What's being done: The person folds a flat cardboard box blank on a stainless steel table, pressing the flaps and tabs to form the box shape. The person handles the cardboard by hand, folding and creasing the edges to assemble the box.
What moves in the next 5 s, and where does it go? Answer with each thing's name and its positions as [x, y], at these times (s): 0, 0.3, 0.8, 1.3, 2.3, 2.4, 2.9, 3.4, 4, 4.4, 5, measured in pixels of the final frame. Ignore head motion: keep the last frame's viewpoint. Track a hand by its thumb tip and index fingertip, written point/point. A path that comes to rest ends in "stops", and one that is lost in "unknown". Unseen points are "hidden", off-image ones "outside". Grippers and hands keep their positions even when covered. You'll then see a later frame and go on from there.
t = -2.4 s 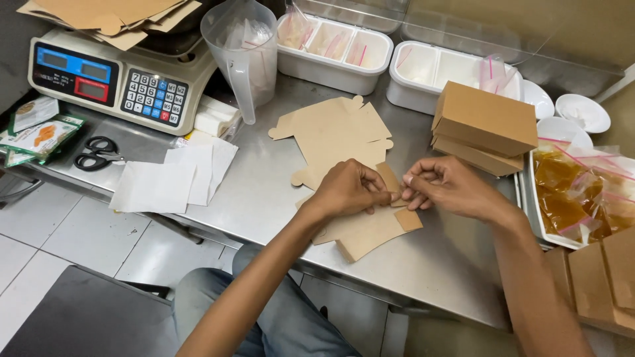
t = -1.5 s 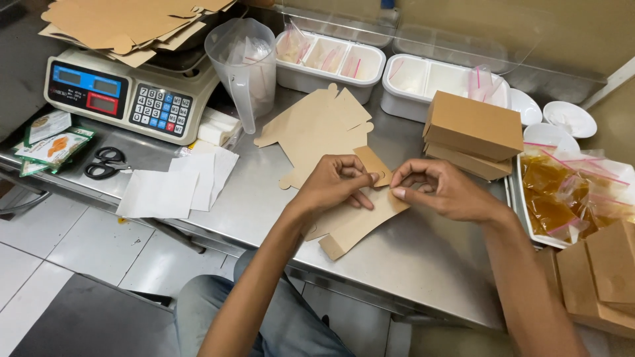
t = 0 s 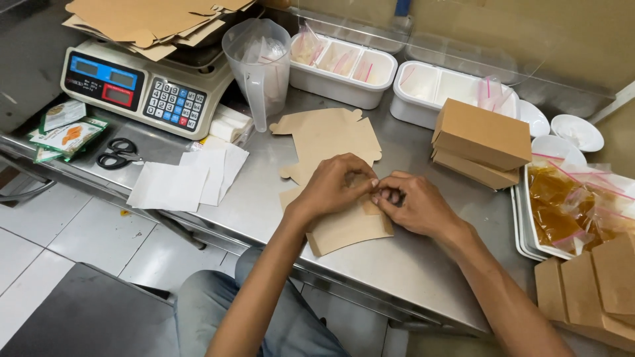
left hand: [375, 185]/[376, 178] [366, 202]/[348, 151] [360, 227]/[357, 165] [355, 216]/[353, 166] [356, 213]/[354, 167] [355, 213]/[354, 168] [357, 216]/[358, 170] [356, 208]/[355, 136] [343, 191]/[357, 135] [350, 195]/[357, 133] [349, 197]/[357, 133]
right hand: [377, 201]/[375, 195] [382, 189]/[378, 174] [372, 197]/[376, 163] [371, 206]/[372, 164] [370, 243]/[372, 165] [370, 245]/[372, 165] [373, 198]/[372, 164] [366, 189]/[371, 158] [363, 187]/[373, 156] [361, 192]/[373, 156] [357, 210]/[370, 158]

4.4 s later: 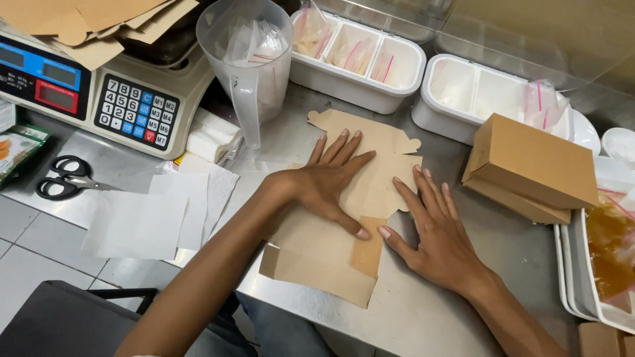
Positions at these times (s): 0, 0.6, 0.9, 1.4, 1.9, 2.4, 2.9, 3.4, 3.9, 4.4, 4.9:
left hand: [371, 247]/[375, 152] [369, 247]/[375, 153] [372, 249]/[375, 154] [379, 252]/[376, 154] [380, 243]/[376, 157] [378, 244]/[387, 161] [370, 234]/[385, 163] [380, 214]/[375, 154] [364, 238]/[376, 155] stops
right hand: [379, 230]/[393, 182] [373, 251]/[390, 183] [371, 258]/[389, 184] [369, 262]/[389, 185] [370, 266]/[390, 186] [373, 264]/[391, 184] [374, 264]/[390, 184] [373, 263]/[389, 185] [374, 274]/[389, 186] [378, 249]/[386, 192] [386, 228]/[392, 189]

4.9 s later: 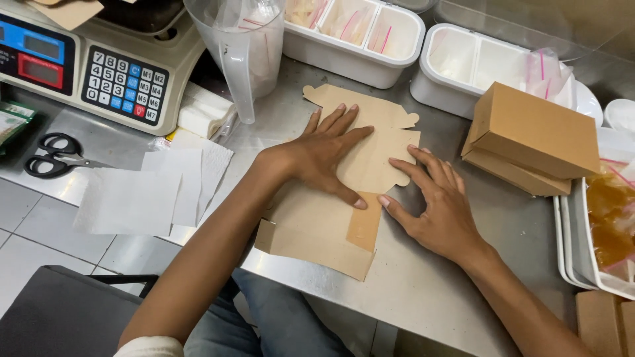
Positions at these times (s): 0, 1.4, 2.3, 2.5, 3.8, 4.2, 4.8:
right hand: [384, 201]/[390, 162] [372, 239]/[389, 161] [371, 253]/[389, 161] [369, 248]/[388, 161] [370, 249]/[389, 161] [369, 251]/[388, 162] [388, 199]/[391, 161]

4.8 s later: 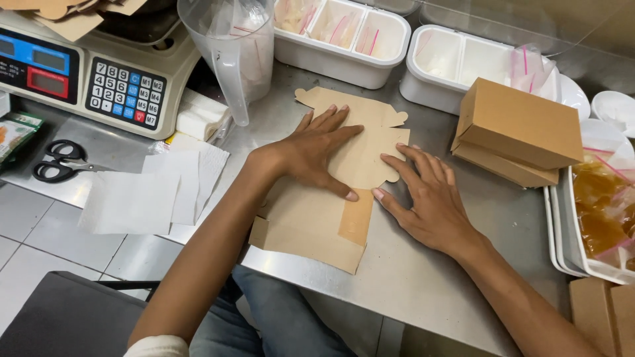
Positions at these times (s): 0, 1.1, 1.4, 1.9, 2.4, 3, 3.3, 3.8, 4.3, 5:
left hand: [358, 208]/[361, 131] [358, 206]/[359, 129] [356, 203]/[358, 127] [345, 186]/[348, 124] [304, 133]/[302, 127] [296, 132]/[301, 129] [282, 117]/[289, 119] [297, 117]/[294, 125] [303, 157]/[317, 139] [298, 161]/[301, 144]
right hand: [379, 195]/[381, 159] [361, 238]/[379, 160] [360, 242]/[378, 160] [367, 240]/[377, 161] [331, 222]/[336, 160] [316, 198]/[310, 162] [322, 194]/[319, 157] [329, 192]/[323, 158] [331, 183]/[323, 158] [317, 197]/[326, 161]

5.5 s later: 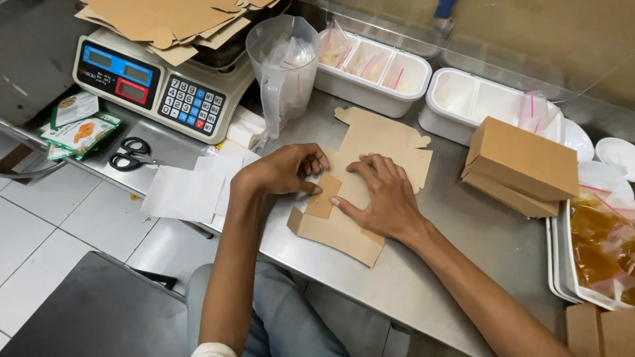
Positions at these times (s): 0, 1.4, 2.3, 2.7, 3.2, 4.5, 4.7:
flat brown cardboard box blank: [361, 185] [362, 180] [365, 178] stops
left hand: [317, 194]/[322, 171] [318, 191]/[323, 174] [324, 192]/[326, 173] [324, 191]/[327, 176] [324, 178]/[329, 171] [317, 202]/[331, 179] [323, 182]/[331, 168]
right hand: [337, 203]/[348, 174] [339, 200]/[349, 169] [342, 198]/[351, 170] [349, 195]/[357, 166] stops

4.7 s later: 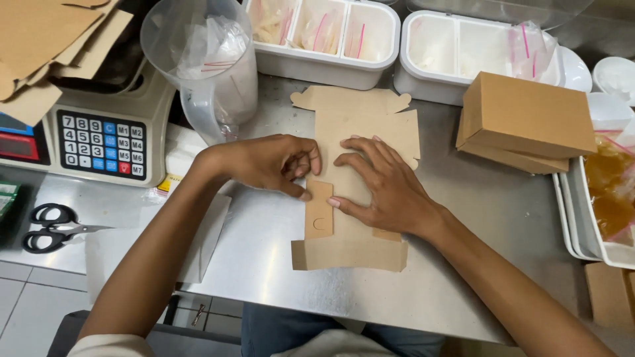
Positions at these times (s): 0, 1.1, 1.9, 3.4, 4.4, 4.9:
left hand: [305, 200]/[310, 178] [305, 182]/[314, 175] [307, 216]/[314, 184] [309, 203]/[315, 178] [309, 231]/[314, 183] [311, 197]/[316, 181]
right hand: [335, 202]/[336, 167] [337, 199]/[336, 166] [336, 198]/[335, 167] [337, 196]/[335, 166] [335, 197]/[334, 166] [367, 196]/[356, 185]

